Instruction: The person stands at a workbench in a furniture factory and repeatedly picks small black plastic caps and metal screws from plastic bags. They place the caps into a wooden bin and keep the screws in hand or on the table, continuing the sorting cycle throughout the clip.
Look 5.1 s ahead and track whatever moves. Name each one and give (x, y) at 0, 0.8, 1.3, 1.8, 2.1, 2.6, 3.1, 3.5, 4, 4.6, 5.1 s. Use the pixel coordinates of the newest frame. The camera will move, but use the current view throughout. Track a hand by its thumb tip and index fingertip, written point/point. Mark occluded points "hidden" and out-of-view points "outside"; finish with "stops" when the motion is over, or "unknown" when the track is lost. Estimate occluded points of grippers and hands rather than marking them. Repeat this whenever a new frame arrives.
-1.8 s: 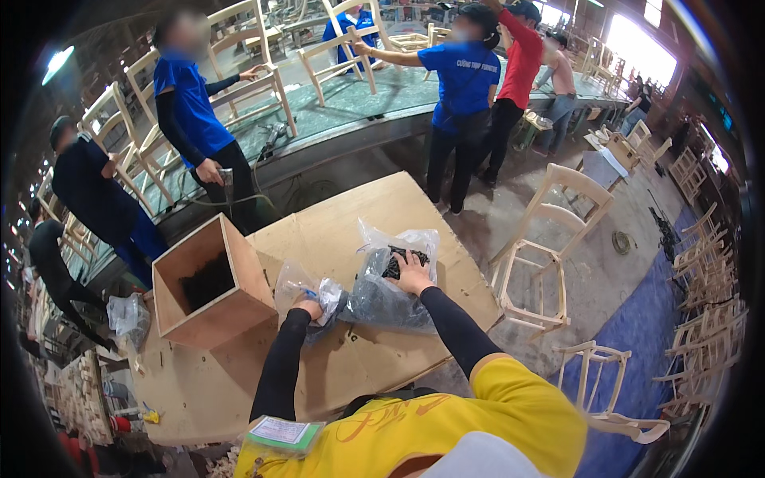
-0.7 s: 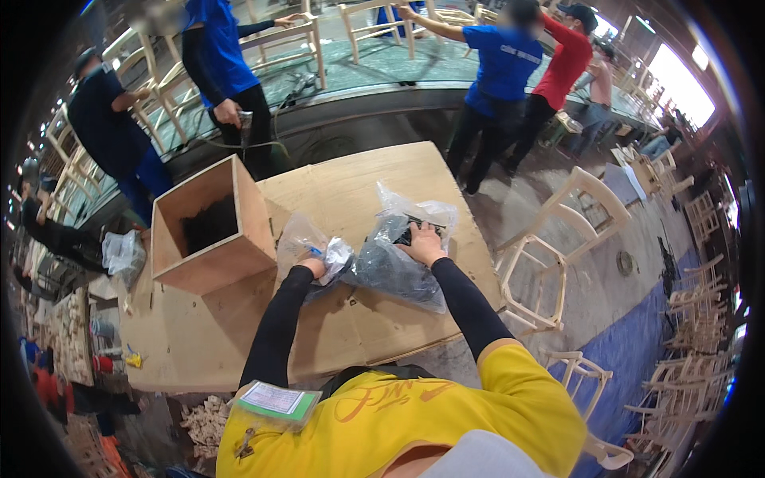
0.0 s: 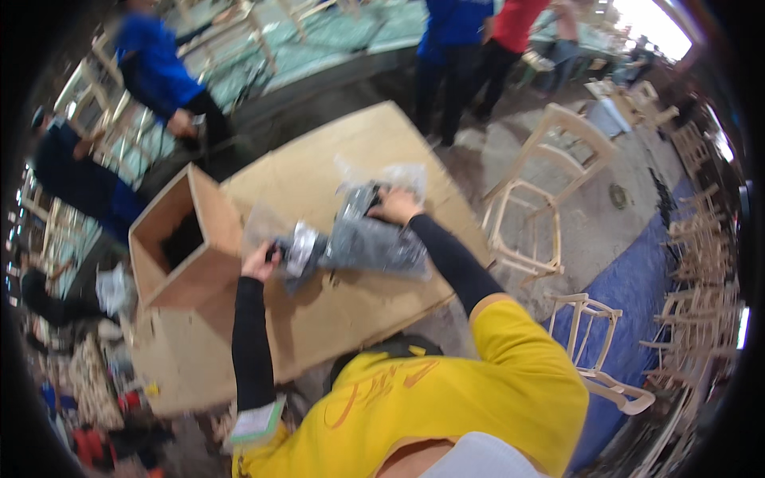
handful of black washers: (274, 252) (281, 326) (294, 316) stops
black washer: hidden hidden hidden (291, 303) (288, 310) (295, 316) (303, 319) (300, 326) hidden hidden hidden
black screw: hidden hidden hidden hidden (314, 308) (306, 311) (301, 320) (301, 327) hidden hidden hidden
left hand: (270, 239)/(273, 244) (280, 314)/(285, 315) (294, 300)/(291, 297) (283, 305)/(287, 298) (281, 312)/(286, 303) (286, 316)/(290, 308) (298, 328)/(296, 318) (289, 331)/(288, 321) (141, 253)/(138, 248) (259, 313)/(261, 310) (285, 317)/(287, 309)
right hand: (370, 214)/(385, 193) (396, 197)/(396, 188) (401, 193)/(405, 190) (365, 261)/(363, 259) (316, 298)/(313, 297) (312, 319)/(303, 310) (309, 322)/(303, 313) (310, 328)/(303, 315) (385, 206)/(383, 198) (396, 193)/(396, 190) (389, 235)/(384, 233)

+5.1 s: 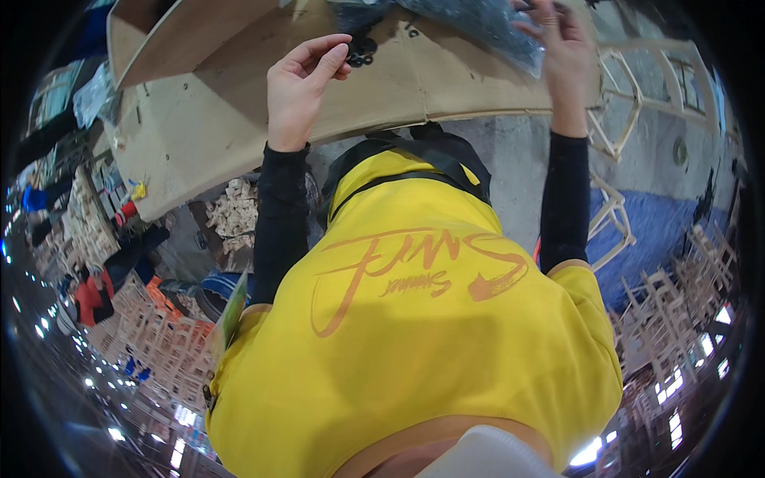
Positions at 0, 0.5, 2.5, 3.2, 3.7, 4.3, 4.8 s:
black screw: (525, 7) (439, 66) hidden hidden hidden hidden hidden
black screw: hidden hidden (432, 12) (387, 34) (386, 40) (376, 48) (403, 43)
left hand: (344, 49)/(348, 40) (434, 64)/(435, 50) (331, 27)/(337, 39) (359, 29)/(370, 30) (376, 38)/(374, 39) (370, 40)/(367, 37) (403, 54)/(397, 49)
right hand: outside (441, 81)/(438, 61) (439, 13)/(433, 9) (401, 41)/(396, 33) (397, 48)/(391, 37) (386, 55)/(382, 43) (414, 43)/(407, 32)

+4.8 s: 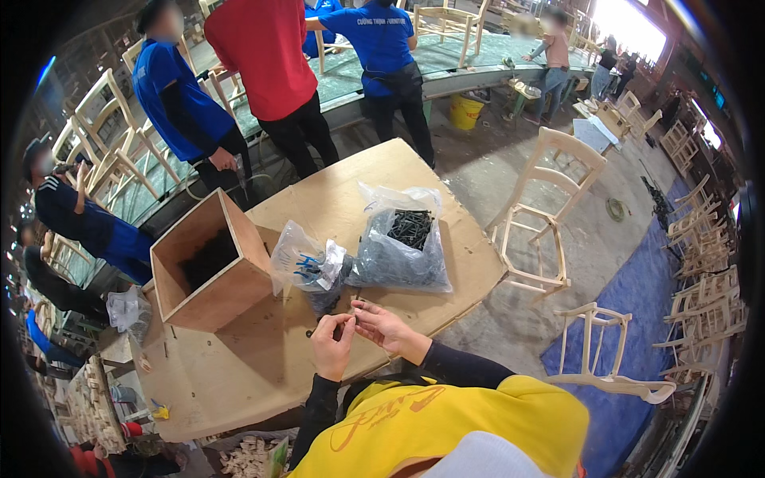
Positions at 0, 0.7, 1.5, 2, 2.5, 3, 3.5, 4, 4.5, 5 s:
black screw: (353, 313) (358, 317) (276, 287) hidden hidden hidden hidden hidden hidden hidden
left hand: (353, 322)/(349, 319) (357, 325)/(353, 314) (281, 291)/(277, 291) (274, 305)/(279, 294) (319, 332)/(324, 329) (320, 327)/(323, 323) (325, 318)/(325, 307) (337, 320)/(336, 318) (318, 317)/(319, 314) (324, 318)/(325, 316)
right hand: (360, 310)/(355, 304) (364, 309)/(359, 309) (384, 283)/(376, 281) (414, 237)/(415, 233) (412, 233)/(411, 229) (419, 221)/(421, 219) (375, 271)/(376, 275) (341, 312)/(342, 315) (339, 324)/(344, 326) (347, 322)/(345, 321)

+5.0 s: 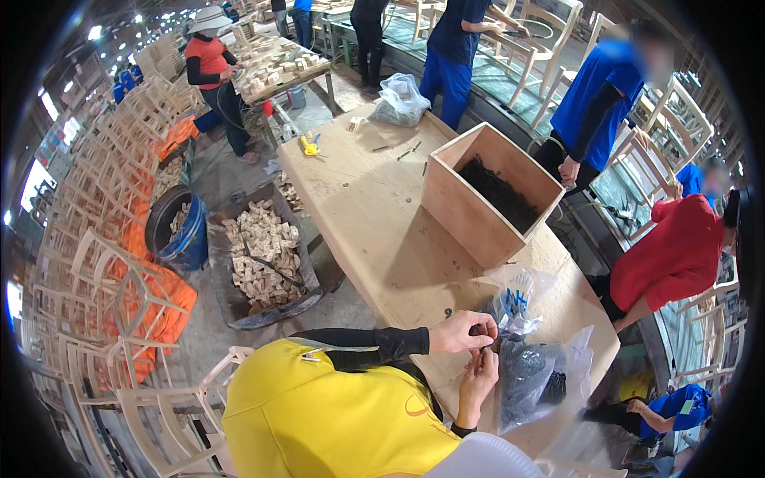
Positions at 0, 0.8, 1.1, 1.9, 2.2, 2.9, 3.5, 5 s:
black screw: hidden (501, 338) (512, 357) (483, 350) hidden hidden hidden hidden
left hand: (490, 342)/(491, 340) (520, 214)/(525, 208) (506, 312)/(509, 317) (488, 346)/(489, 341) (522, 222)/(519, 212) (451, 311)/(452, 318) (455, 322)/(455, 328) (459, 324)/(460, 329)
right hand: (477, 355)/(478, 354) (502, 359)/(507, 352) (520, 368)/(518, 360) (491, 356)/(483, 348) (482, 360)/(482, 357) (555, 375)/(557, 376) (540, 361)/(555, 368) (559, 393)/(561, 384)

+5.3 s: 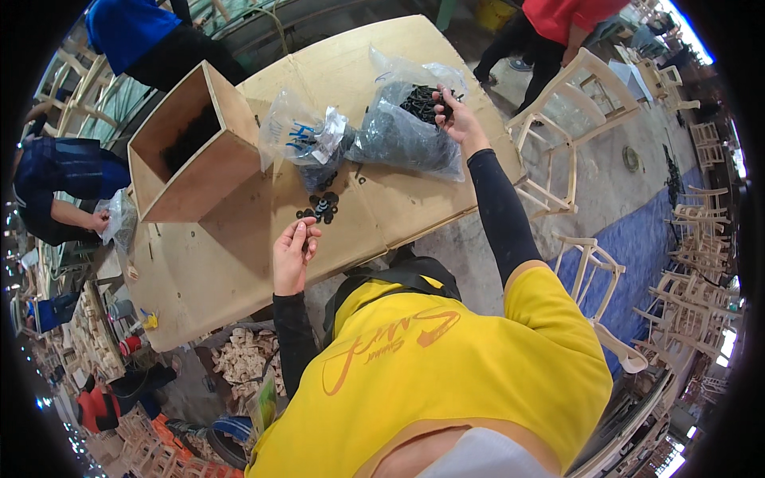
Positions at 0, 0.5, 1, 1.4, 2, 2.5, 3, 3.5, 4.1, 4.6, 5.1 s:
handful of black screws: (446, 109) (431, 123) (373, 203) (373, 197) (361, 210) (356, 205) (352, 198) (366, 189) (368, 180) (369, 183) (364, 186)
left hand: (301, 224)/(313, 220) (306, 222)/(317, 217) (307, 194)/(311, 195) (284, 223)/(287, 211) (350, 198)/(350, 194) (333, 198)/(329, 196) (308, 189)/(301, 187) (199, 154)/(204, 140) (319, 183)/(324, 187) (352, 197)/(349, 197) (330, 191)/(329, 184)
right hand: (448, 91)/(439, 88) (425, 104)/(415, 109) (361, 189)/(354, 203) (365, 188)/(352, 186) (354, 216)/(349, 207) (349, 210)/(345, 201) (342, 200)/(335, 195) (360, 172)/(347, 169) (359, 171)/(349, 165) (357, 178)/(356, 171) (349, 188)/(345, 183)

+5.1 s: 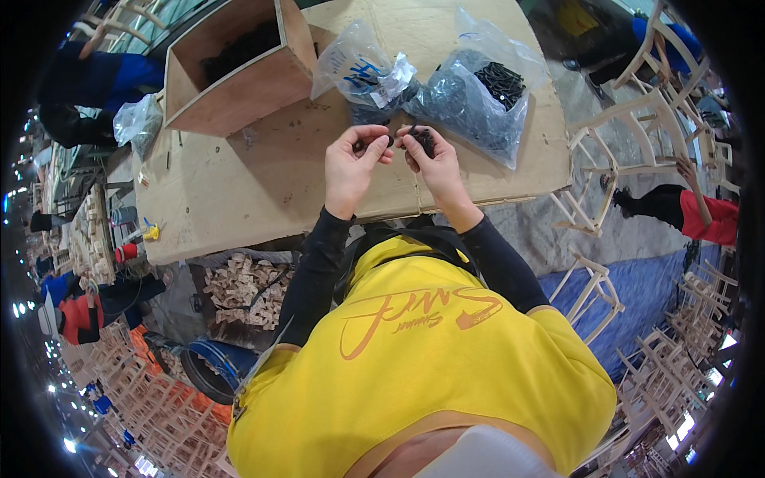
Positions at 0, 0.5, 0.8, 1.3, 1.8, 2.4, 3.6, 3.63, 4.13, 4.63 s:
handful of black screws: (422, 143) (414, 155) (421, 147) (424, 151) (419, 153) (421, 168) (407, 172) (408, 171) (406, 175) (407, 166)
black screw: hidden hidden hidden hidden hidden hidden (384, 151) (384, 151) (380, 146) (286, 69)
left hand: (386, 138)/(386, 130) (391, 138)/(386, 131) (360, 121)/(353, 115) (368, 118)/(373, 111) (409, 157)/(409, 142) (276, 49)/(273, 47) (366, 145)/(367, 146) (367, 145)/(368, 145) (374, 152)/(373, 138) (278, 70)/(273, 66)
right hand: (406, 140)/(403, 134) (399, 158)/(397, 144) (409, 143)/(402, 133) (425, 134)/(420, 127) (423, 137)/(421, 132) (422, 150)/(412, 146) (401, 153)/(391, 150) (401, 153)/(391, 150) (401, 150)/(391, 149) (407, 148)/(393, 144)

